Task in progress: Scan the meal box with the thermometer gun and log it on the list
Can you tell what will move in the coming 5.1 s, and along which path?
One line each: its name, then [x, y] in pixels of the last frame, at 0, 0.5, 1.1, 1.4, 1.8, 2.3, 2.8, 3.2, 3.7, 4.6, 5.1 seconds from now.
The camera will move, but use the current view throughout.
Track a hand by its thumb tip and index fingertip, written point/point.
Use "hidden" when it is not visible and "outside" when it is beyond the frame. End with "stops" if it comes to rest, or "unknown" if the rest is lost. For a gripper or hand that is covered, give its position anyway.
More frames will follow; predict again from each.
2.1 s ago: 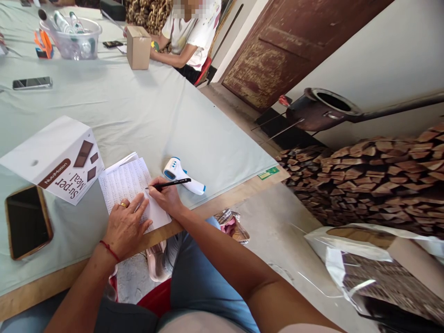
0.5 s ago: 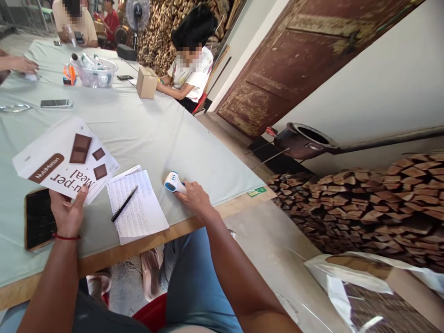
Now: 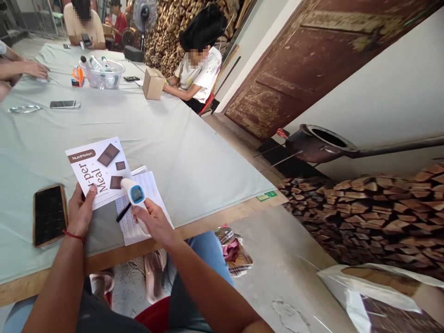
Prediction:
white Super Meal box: [99, 172] [99, 171] [99, 172] [99, 173] [78, 166] [82, 165] stops
black pen: [125, 211] [125, 211] [125, 211] [125, 211] [125, 211] [125, 211] [134, 202] [186, 190] [181, 189] stops
white and blue thermometer gun: [136, 197] [124, 195] [124, 196] [124, 197] [167, 191] [171, 183] stops
left hand: [95, 185]/[93, 180] [97, 185]/[94, 181] [100, 188]/[93, 181] [101, 187]/[93, 182] [89, 186]/[62, 183] [104, 199]/[89, 188] [127, 208]/[127, 211] [153, 220]/[158, 216] [160, 223]/[160, 212] stops
right hand: [132, 205]/[135, 211] [120, 202]/[122, 208] [119, 203]/[120, 210] [119, 206]/[119, 208] [161, 199]/[160, 197] [168, 190]/[172, 182] [153, 196]/[148, 187] [168, 188]/[162, 187] [163, 192]/[163, 191] [162, 193]/[161, 196] [162, 193]/[162, 195]

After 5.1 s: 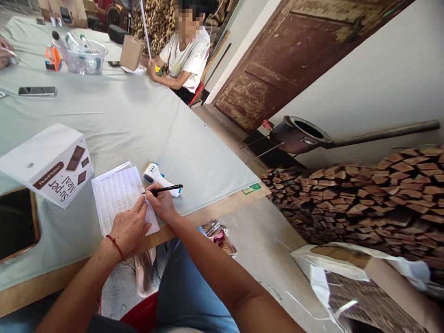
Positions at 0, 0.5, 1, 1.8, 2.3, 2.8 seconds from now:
black pen: [162, 190] [164, 189] [163, 189] [166, 188] [150, 206] [119, 184]
left hand: [146, 224]/[147, 209] [145, 223]/[146, 208] [144, 223]/[146, 209] [145, 224]/[146, 210] [62, 197]/outside unknown
right hand: [147, 191]/[146, 194] [148, 191]/[148, 194] [148, 191]/[148, 194] [151, 190]/[150, 192] [146, 191]/[140, 185] [135, 181]/[134, 174]

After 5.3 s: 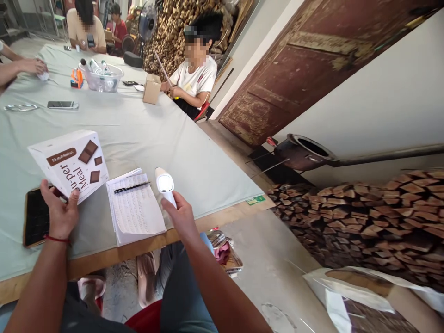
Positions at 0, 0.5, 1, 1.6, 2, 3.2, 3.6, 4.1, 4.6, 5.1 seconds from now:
white Super Meal box: [71, 166] [83, 164] stops
black pen: [132, 187] [132, 187] [132, 186] [170, 190] [166, 197] [167, 197] [177, 197] [174, 196] [175, 197] [172, 199]
white and blue thermometer gun: [166, 187] [173, 184] [176, 188] stops
left hand: [80, 190]/[46, 180] [85, 194]/[57, 178] [140, 227]/[143, 219] [147, 234]/[148, 216] stops
right hand: [160, 199]/[160, 196] [171, 193]/[175, 185] [154, 187]/[150, 183] [150, 194]/[150, 195] [150, 199]/[150, 201] [151, 199]/[151, 202] [158, 195]/[158, 197] [159, 195]/[157, 196] [157, 198]/[159, 202] [155, 200]/[157, 204]

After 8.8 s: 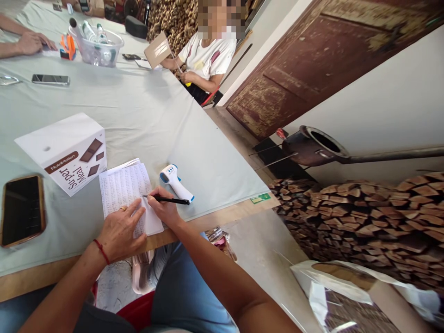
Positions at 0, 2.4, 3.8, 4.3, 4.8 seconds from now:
white Super Meal box: [67, 154] [63, 159] [106, 173] [85, 166] [60, 158]
black pen: [167, 199] [141, 213] stops
white and blue thermometer gun: [175, 182] [171, 179] [132, 205] [151, 195] [177, 177]
left hand: [140, 232]/[144, 210] [74, 181]/[57, 172] [103, 192]/[97, 178] [91, 186]/[73, 174] [74, 184]/[13, 170]
right hand: [149, 197]/[151, 200] [169, 185]/[170, 180] [124, 219]/[121, 212] [147, 206]/[146, 193] [173, 186]/[173, 179]

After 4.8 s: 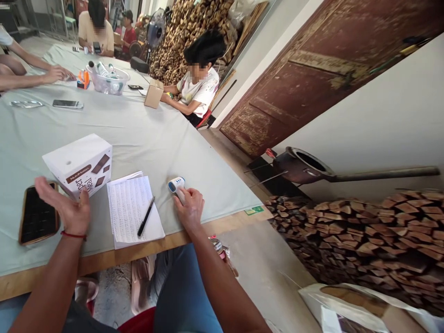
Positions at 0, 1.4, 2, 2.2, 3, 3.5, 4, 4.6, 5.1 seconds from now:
white Super Meal box: [82, 166] [82, 166] [82, 166] [82, 166] [82, 166] [82, 166] [82, 166] [82, 166] [89, 171]
black pen: [146, 216] [173, 200] [171, 200] [173, 200] [174, 200] [172, 200] [174, 199] [176, 202] [146, 191]
left hand: [91, 188]/[46, 173] [149, 230]/[157, 210] [148, 229]/[155, 211] [149, 230]/[155, 211] [149, 230]/[155, 213] [149, 230]/[155, 213] [149, 231]/[154, 213] [137, 216]/[137, 218] unknown
right hand: [174, 196]/[175, 190] [155, 202]/[155, 204] [154, 203]/[155, 206] [155, 202]/[155, 205] [157, 202]/[157, 205] [157, 202]/[157, 205] [158, 201]/[158, 204] [165, 192]/[163, 190] [157, 194]/[158, 183]

